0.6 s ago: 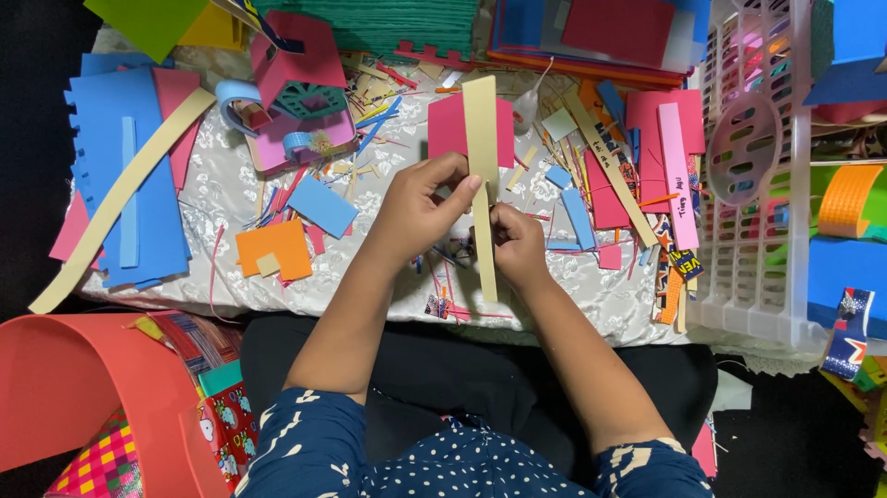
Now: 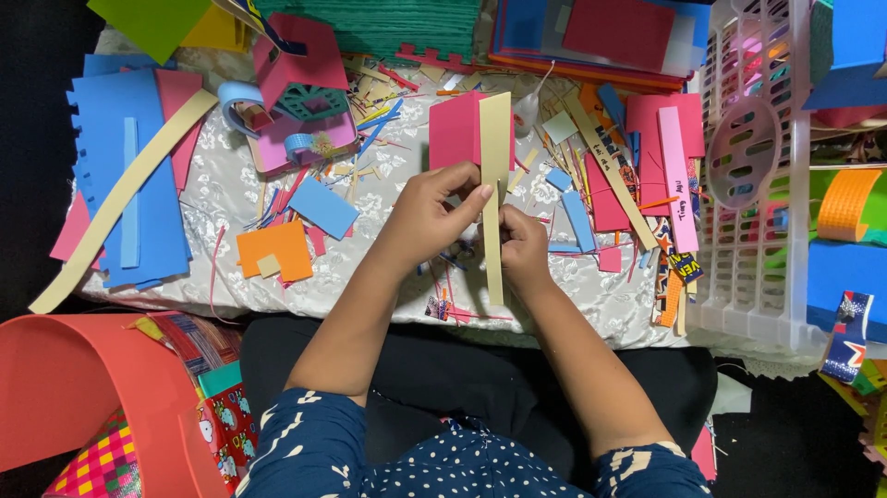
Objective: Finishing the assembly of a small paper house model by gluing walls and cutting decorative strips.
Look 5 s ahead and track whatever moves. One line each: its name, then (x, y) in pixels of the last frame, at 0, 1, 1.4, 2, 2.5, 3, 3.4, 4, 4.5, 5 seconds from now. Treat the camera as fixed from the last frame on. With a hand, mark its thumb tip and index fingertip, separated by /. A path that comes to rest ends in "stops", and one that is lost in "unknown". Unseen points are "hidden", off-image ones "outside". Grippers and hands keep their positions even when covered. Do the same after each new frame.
beige foam strip: (492, 194) (483, 214) (485, 206) (493, 223) (494, 238) (488, 237) (491, 238) (490, 235) (491, 248) (491, 244)
left hand: (486, 191)/(482, 201) (476, 179)/(475, 189) (476, 179)/(476, 190) (488, 195)/(485, 202) (493, 204)/(485, 211) (485, 187)/(482, 194) (485, 185)/(484, 194) (484, 189)/(483, 197) (488, 196)/(486, 198) (483, 182)/(490, 185)

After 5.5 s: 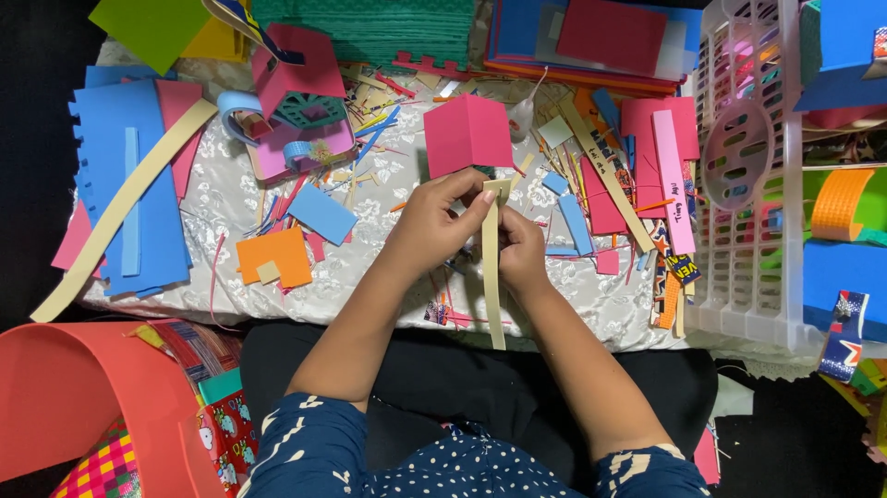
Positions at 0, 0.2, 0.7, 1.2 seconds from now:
right hand: (464, 239)/(483, 239) (469, 241)/(487, 241) (468, 230)/(486, 237) (473, 223)/(495, 239)

